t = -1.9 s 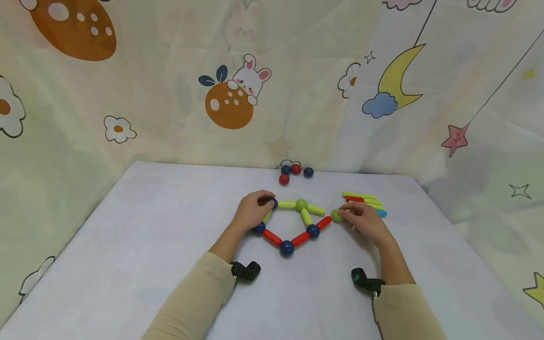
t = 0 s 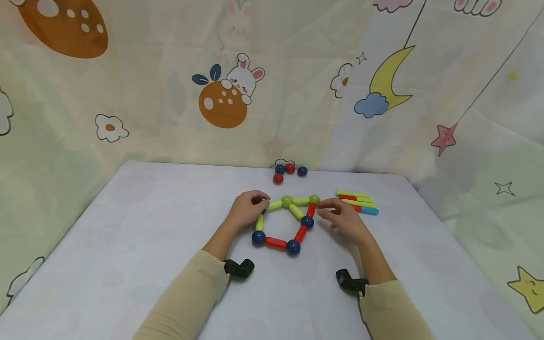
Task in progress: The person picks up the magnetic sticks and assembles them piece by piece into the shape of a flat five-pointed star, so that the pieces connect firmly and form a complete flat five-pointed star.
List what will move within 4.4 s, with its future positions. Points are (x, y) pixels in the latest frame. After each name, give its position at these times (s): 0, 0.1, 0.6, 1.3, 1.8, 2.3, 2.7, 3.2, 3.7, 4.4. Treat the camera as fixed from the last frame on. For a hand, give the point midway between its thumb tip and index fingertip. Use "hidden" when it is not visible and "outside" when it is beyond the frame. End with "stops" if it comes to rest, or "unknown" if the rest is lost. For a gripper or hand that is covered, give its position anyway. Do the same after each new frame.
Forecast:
green magnetic ball: (314, 200) (313, 198) (304, 200) (296, 193) (288, 194) (283, 193) stops
left hand: (271, 201) (270, 202) (272, 205) (277, 206) stops
right hand: (321, 209) (318, 210) (309, 219) (310, 215) (309, 215) (307, 214) (305, 213) (307, 214) (313, 239) (343, 204)

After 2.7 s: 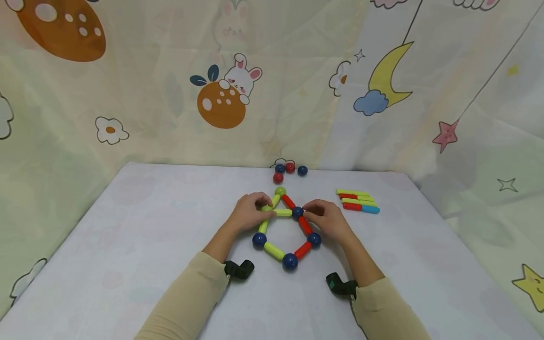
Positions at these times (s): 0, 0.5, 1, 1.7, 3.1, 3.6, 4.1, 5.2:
red magnetic stick: (353, 207) (353, 207) (353, 207) hidden (351, 200) (327, 205) (316, 215) (312, 217)
right hand: (305, 212) (307, 213) (313, 239) (343, 203) (352, 201) (327, 209) (314, 218) (307, 191)

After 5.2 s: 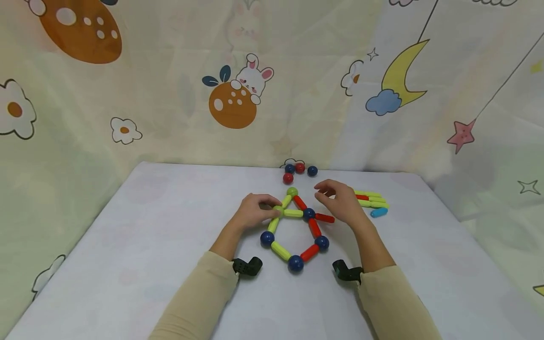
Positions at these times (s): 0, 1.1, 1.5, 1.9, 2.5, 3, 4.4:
light blue magnetic stick: (379, 212) (379, 212) (379, 212) (379, 213) (379, 213) (372, 215) (335, 236)
right hand: (318, 192) (294, 175) (312, 175) (350, 191) (383, 216) (375, 217) (338, 237)

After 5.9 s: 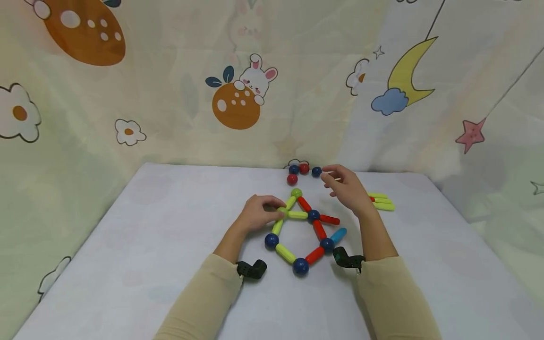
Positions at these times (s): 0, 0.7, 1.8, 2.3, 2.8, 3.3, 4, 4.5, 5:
green magnetic ball: (297, 194) (297, 194) (297, 194) (297, 194) (297, 194) (297, 194) (297, 194) (294, 194) (285, 199)
red magnetic ball: (292, 179) (292, 179) (292, 180) (299, 172) (325, 171) (347, 210) (347, 225) (344, 221) (340, 218)
left hand: (287, 211) (287, 212) (287, 211) (287, 211) (287, 211) (288, 211) (288, 212) (286, 208) (281, 198)
right hand: (324, 172) (301, 168) (292, 180) (299, 170) (328, 168) (351, 209) (350, 225) (347, 219) (339, 242)

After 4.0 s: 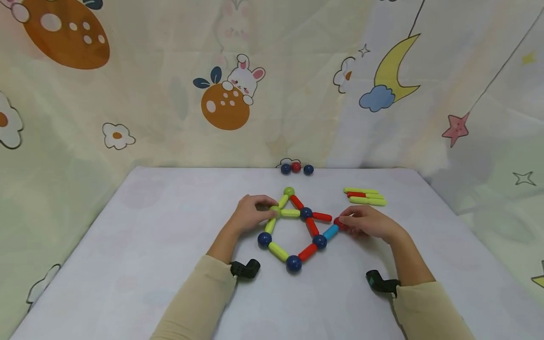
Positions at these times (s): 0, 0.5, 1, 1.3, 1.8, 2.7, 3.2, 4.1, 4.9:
green magnetic ball: (289, 192) (285, 193) (277, 198) (275, 199) (261, 204) hidden hidden hidden hidden
red magnetic stick: (322, 216) (321, 216) (317, 218) (315, 216) (303, 206) (286, 200) stops
light blue magnetic stick: (331, 231) (328, 230) (325, 232) (323, 230) (318, 212) (300, 201) stops
red magnetic ball: (338, 222) (335, 218) (331, 215) (329, 214) (315, 200) (292, 190) stops
left hand: (280, 210) (278, 207) (273, 198) (274, 199) (271, 203) (281, 209) stops
right hand: (341, 222) (338, 216) (330, 239) (327, 241) (328, 228) (314, 213) (321, 232) (351, 202) (362, 209)

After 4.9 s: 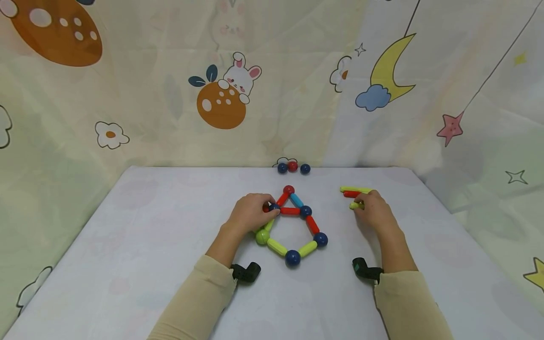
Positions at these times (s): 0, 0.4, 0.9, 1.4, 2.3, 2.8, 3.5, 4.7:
lime green magnetic stick: (356, 205) (349, 198) (325, 210) (321, 213) stops
lime green magnetic stick: (373, 202) (373, 202) (373, 202) (373, 202) (372, 206) (364, 213) (349, 214) (332, 231)
right hand: (358, 208) (350, 200) (323, 213) (320, 216) (378, 208) (368, 215) (353, 215) (337, 225)

